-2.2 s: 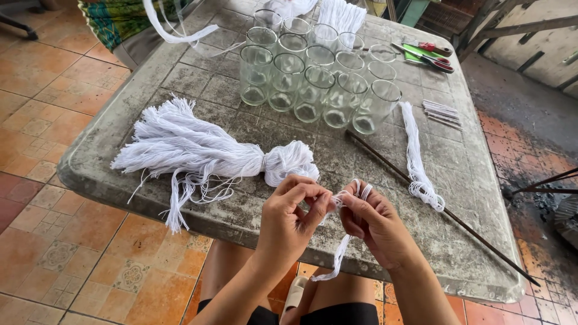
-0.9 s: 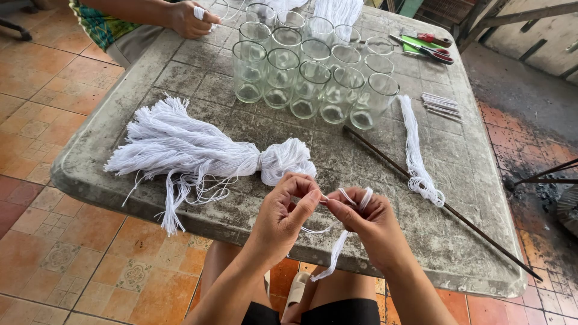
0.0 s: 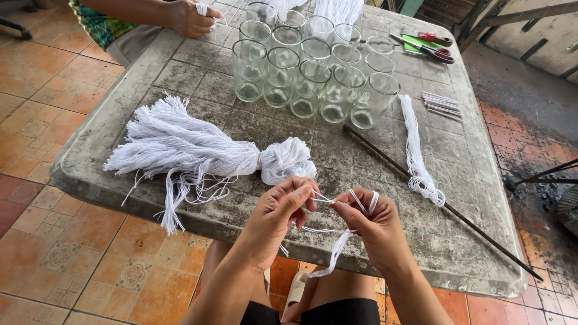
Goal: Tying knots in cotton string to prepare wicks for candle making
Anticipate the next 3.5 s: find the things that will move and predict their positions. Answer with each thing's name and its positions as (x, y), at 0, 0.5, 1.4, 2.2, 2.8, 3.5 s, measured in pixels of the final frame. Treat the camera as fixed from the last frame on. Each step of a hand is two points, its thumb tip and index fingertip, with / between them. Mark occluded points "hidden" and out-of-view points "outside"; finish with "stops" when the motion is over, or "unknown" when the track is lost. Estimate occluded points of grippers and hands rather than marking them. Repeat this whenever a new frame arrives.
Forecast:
thin bunch of white cotton strings: (349, 231) (353, 229) (331, 234) (349, 224) (362, 211) (392, 208)
left hand: (307, 188)/(312, 199) (331, 194)/(328, 204) (331, 201)/(321, 192) (350, 215)/(344, 216) (343, 227)/(340, 239) (259, 212)/(267, 222)
right hand: (335, 206)/(336, 211) (334, 207)/(328, 198) (343, 205)/(339, 219) (369, 195)/(348, 172) (404, 177)/(376, 159) (509, 160)/(499, 149)

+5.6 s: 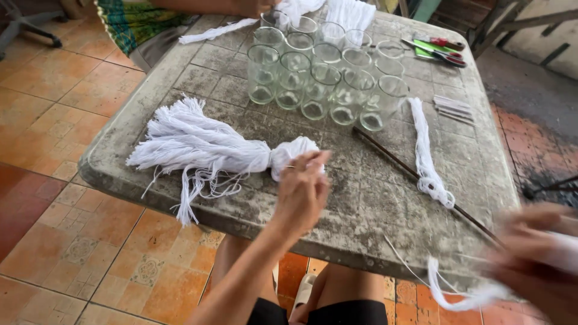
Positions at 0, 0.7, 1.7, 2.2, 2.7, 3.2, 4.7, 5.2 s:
thin bunch of white cotton strings: (479, 296) (443, 233) (443, 232) (444, 232) (458, 242) (434, 231) (401, 204) (413, 189)
left hand: (327, 177)/(332, 154) (254, 201)/(258, 191) (256, 199)/(252, 200) (261, 203)/(257, 206) (246, 194)/(245, 192) (340, 202)/(337, 184) (372, 129)/(365, 136) (399, 139)/(378, 127)
right hand: (434, 256)/(433, 240) (435, 182)/(441, 186) (437, 183)/(444, 188) (441, 183)/(447, 187) (445, 195)/(449, 196) (402, 193)/(402, 190) (366, 164)/(370, 160) (391, 148)/(387, 135)

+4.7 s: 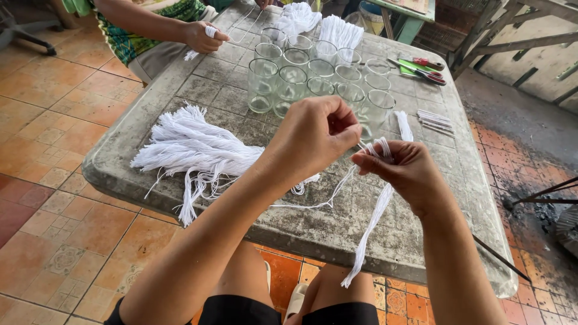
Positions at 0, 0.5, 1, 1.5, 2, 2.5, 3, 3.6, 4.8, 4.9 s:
thin bunch of white cotton strings: (385, 195) (395, 180) (461, 237) (452, 239) (453, 237) (451, 237) (450, 238) (460, 229) (388, 176) (379, 173)
left hand: (359, 128)/(353, 134) (382, 135)/(365, 127) (288, 209)/(282, 206) (290, 221)/(286, 212) (274, 217)/(272, 212) (267, 212)/(262, 212) (280, 212)/(275, 213) (257, 206)/(252, 204) (338, 140)/(340, 137) (334, 159)/(343, 156)
right hand: (355, 162)/(359, 160) (376, 146)/(373, 135) (462, 189)/(475, 197) (450, 194)/(461, 201) (455, 196)/(466, 202) (447, 199)/(457, 202) (444, 200)/(451, 201) (469, 187)/(479, 193) (351, 137)/(357, 125) (344, 137)/(349, 125)

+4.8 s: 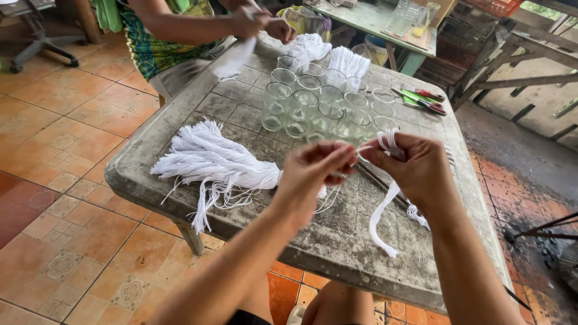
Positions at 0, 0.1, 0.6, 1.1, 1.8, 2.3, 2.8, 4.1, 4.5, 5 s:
thin bunch of white cotton strings: (391, 191) (383, 188) (360, 219) (365, 229) (363, 233) (350, 237) stops
left hand: (348, 156)/(349, 155) (343, 173)/(351, 171) (345, 187)/(350, 179) (355, 218)/(350, 216) (348, 199)/(348, 199) (331, 191)/(331, 197) (323, 184)/(324, 190) (354, 208)/(352, 208) (342, 210)/(342, 215) (342, 211)/(335, 198)
right hand: (358, 155)/(365, 145) (353, 154)/(358, 144) (359, 192)/(357, 186) (356, 196)/(356, 194) (349, 202)/(351, 204) (341, 213)/(341, 215) (337, 204)/(334, 203) (352, 208)/(348, 204) (355, 207)/(351, 204) (355, 204)/(353, 198)

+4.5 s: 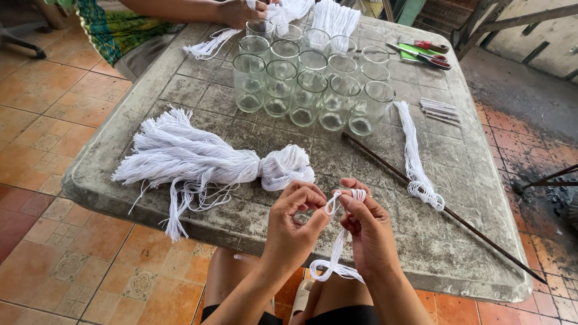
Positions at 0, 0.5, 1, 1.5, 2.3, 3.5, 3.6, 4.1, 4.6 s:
thin bunch of white cotton strings: (340, 237) (340, 236) (338, 240) (338, 248) (349, 249) (324, 236) (326, 237) (339, 235) (340, 221)
left hand: (326, 208)/(326, 214) (325, 211)/(316, 195) (324, 202)/(323, 205) (312, 191)/(313, 200) (327, 196)/(325, 202) (306, 188)/(303, 185) (310, 192)/(305, 190) (350, 219)/(347, 198) (291, 250)/(289, 268)
right hand: (343, 199)/(339, 195) (342, 196)/(341, 187) (340, 199)/(339, 197) (335, 208)/(335, 211) (338, 211)/(328, 202) (324, 196)/(324, 196) (326, 198)/(324, 197) (352, 193)/(328, 195) (415, 164)/(402, 150)

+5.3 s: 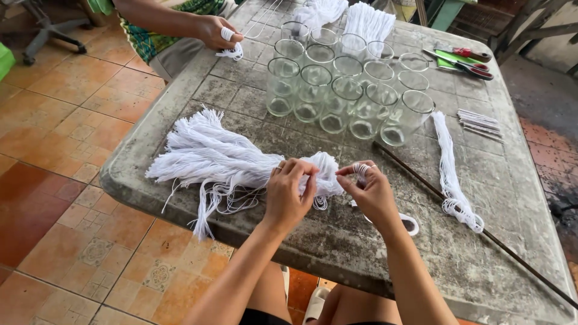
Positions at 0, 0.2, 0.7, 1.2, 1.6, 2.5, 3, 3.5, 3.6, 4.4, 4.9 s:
thin bunch of white cotton strings: (397, 217) (401, 215) (397, 213) (396, 213) (403, 202) (495, 258) (492, 262) (492, 262) (489, 260) (453, 233) (436, 239)
left hand: (314, 174)/(317, 173) (326, 184)/(325, 174) (321, 180)/(320, 180) (315, 177)/(319, 176) (335, 197)/(331, 167) (310, 230)/(310, 217) (308, 223)/(306, 218) (290, 222)/(288, 220) (287, 222)/(287, 221) (391, 222)/(382, 202) (413, 192)/(403, 186)
right hand: (339, 180)/(340, 176) (337, 186)/(338, 180) (333, 184)/(333, 182) (335, 179)/(337, 182) (440, 162)/(434, 165) (532, 203)/(539, 215) (508, 209)/(517, 219) (521, 212)/(523, 223) (518, 210)/(519, 221) (433, 201)/(439, 198) (403, 207)/(406, 191)

